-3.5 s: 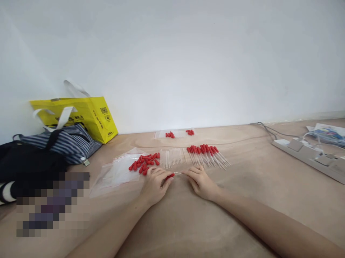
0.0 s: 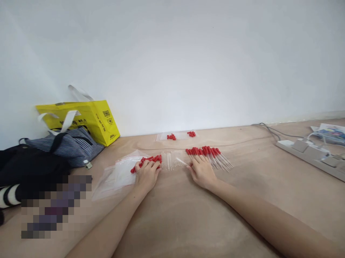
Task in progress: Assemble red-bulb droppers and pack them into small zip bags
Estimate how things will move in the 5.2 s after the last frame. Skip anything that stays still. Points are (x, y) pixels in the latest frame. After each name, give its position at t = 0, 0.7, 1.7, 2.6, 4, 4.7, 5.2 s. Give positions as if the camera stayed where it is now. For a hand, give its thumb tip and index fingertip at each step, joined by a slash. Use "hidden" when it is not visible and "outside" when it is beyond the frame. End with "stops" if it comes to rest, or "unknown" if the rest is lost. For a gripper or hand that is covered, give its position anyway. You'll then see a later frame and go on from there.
red rubber bulb: (158, 168) (171, 182) (173, 180) (171, 181) hidden hidden hidden
clear glass dropper tube: (183, 162) (182, 184) (182, 179) (181, 181) hidden hidden hidden
red rubber bulb: hidden hidden hidden hidden (159, 170) (171, 177) (172, 176)
left hand: (159, 167)/(160, 168) (174, 181)/(174, 184) (175, 181)/(177, 181) (176, 182)/(176, 183) (157, 172)/(158, 170) (171, 180)/(174, 177) (173, 179)/(175, 177)
right hand: (189, 165)/(191, 166) (186, 183)/(189, 182) (188, 180)/(187, 184) (185, 184)/(183, 185) (183, 155)/(184, 157) (192, 179)/(186, 178) (189, 180)/(184, 180)

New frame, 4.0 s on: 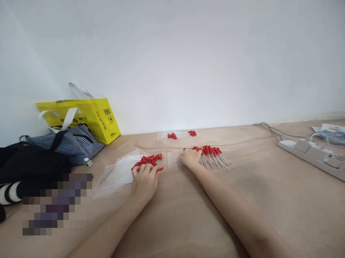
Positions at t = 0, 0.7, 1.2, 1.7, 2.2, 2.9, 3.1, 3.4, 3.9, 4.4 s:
red rubber bulb: (160, 169) (171, 176) (173, 176) (172, 181) (176, 186) (175, 187) (175, 181) (175, 185) (183, 158) (185, 150)
clear glass dropper tube: hidden (186, 174) (184, 174) (182, 180) (185, 185) (183, 185) (184, 180) (184, 185) (189, 162) hidden
left hand: (158, 171)/(159, 169) (172, 179)/(174, 176) (173, 178)/(175, 176) (177, 180)/(176, 182) (178, 186)/(180, 190) (179, 185)/(180, 189) (179, 185)/(178, 182) (178, 186)/(179, 188) (161, 171)/(159, 164) (149, 167)/(146, 169)
right hand: (183, 155)/(185, 156) (193, 179)/(186, 177) (190, 179)/(184, 179) (188, 183)/(185, 185) (194, 183)/(189, 187) (186, 185)/(184, 191) (186, 181)/(184, 185) (186, 183)/(184, 188) (190, 164)/(187, 161) (186, 156)/(186, 156)

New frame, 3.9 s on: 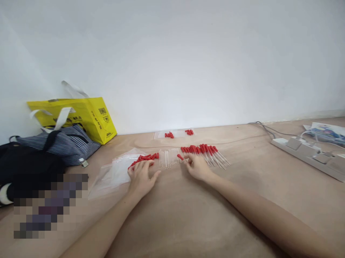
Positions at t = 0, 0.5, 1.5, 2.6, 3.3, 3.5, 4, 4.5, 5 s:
red rubber bulb: (180, 157) (182, 150) hidden hidden hidden hidden hidden hidden hidden
red rubber bulb: hidden (144, 168) (170, 183) (172, 183) (172, 187) (172, 187) (174, 188) (169, 181) (180, 152)
clear glass dropper tube: hidden hidden (189, 170) (182, 182) (182, 185) (182, 185) (181, 186) (178, 183) hidden
left hand: (158, 171)/(155, 164) (146, 167)/(143, 169) (173, 184)/(173, 182) (174, 182)/(176, 184) (175, 187)/(177, 191) (176, 188)/(178, 191) (177, 187)/(178, 191) (172, 182)/(173, 184) (147, 169)/(146, 163)
right hand: (187, 163)/(183, 160) (183, 155)/(183, 156) (200, 173)/(191, 169) (193, 183)/(185, 185) (192, 185)/(185, 189) (191, 186)/(183, 190) (185, 186)/(182, 191) (183, 185)/(178, 186) (184, 157)/(183, 156)

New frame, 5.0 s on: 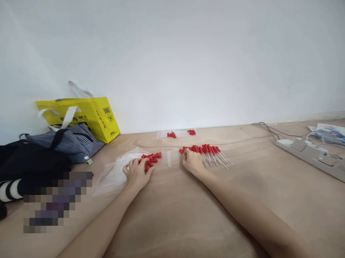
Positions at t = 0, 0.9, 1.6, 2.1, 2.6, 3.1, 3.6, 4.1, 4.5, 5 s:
red rubber bulb: hidden (148, 166) (175, 184) (174, 178) (174, 177) (175, 186) (175, 186) (178, 164) (186, 150) hidden
clear glass dropper tube: hidden hidden (191, 163) (186, 177) (184, 177) (185, 183) (184, 185) (187, 167) hidden hidden
left hand: (150, 167)/(148, 162) (153, 164)/(151, 165) (171, 184)/(176, 178) (175, 180)/(177, 180) (176, 179)/(178, 179) (178, 185)/(180, 189) (180, 186)/(181, 190) (170, 174)/(170, 165) (153, 170)/(152, 166) (153, 167)/(152, 168)
right hand: (186, 157)/(185, 155) (178, 155)/(181, 156) (198, 167)/(192, 167) (196, 178)/(191, 179) (191, 184)/(186, 184) (197, 184)/(187, 185) (188, 184)/(184, 188) (190, 169)/(187, 171) (190, 153)/(190, 152) (182, 155)/(183, 156)

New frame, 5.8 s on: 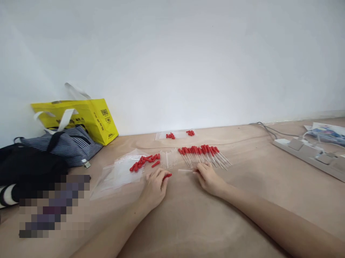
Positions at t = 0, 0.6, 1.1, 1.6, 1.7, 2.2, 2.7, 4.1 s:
red rubber bulb: (168, 176) (170, 178) (168, 178) (172, 183) (173, 185) (174, 187) (175, 179) (190, 149)
clear glass dropper tube: (187, 171) (181, 176) (180, 175) (183, 180) (184, 182) (182, 184) (186, 177) hidden
left hand: (167, 178)/(170, 177) (172, 179)/(173, 179) (172, 177)/(173, 179) (175, 183)/(177, 187) (176, 186)/(178, 190) (179, 187)/(178, 192) (175, 183)/(176, 177) (151, 168)/(149, 164)
right hand: (196, 172)/(194, 175) (197, 181)/(183, 176) (191, 181)/(181, 176) (200, 183)/(183, 179) (201, 183)/(184, 181) (186, 185)/(183, 191) (192, 176)/(190, 180) (193, 155)/(193, 153)

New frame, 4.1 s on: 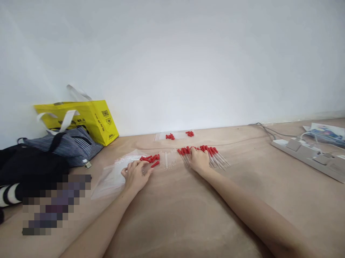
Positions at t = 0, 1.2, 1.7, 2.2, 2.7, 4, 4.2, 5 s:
red rubber bulb: (155, 164) (166, 171) (171, 178) (175, 178) (175, 176) (175, 180) (176, 181) (175, 170)
clear glass dropper tube: hidden (185, 156) (189, 176) (187, 176) (185, 175) (182, 179) (183, 181) (184, 172)
left hand: (150, 168)/(148, 164) (165, 175)/(170, 171) (168, 184)/(172, 176) (174, 178)/(178, 176) (175, 178)/(178, 178) (177, 179)/(179, 180) (177, 180)/(178, 182) (173, 177)/(173, 166)
right hand: (192, 156)/(192, 154) (188, 158)/(188, 160) (198, 176)/(193, 176) (194, 177)/(189, 177) (192, 178)/(187, 177) (185, 180)/(182, 182) (186, 180)/(186, 182) (189, 173)/(187, 175)

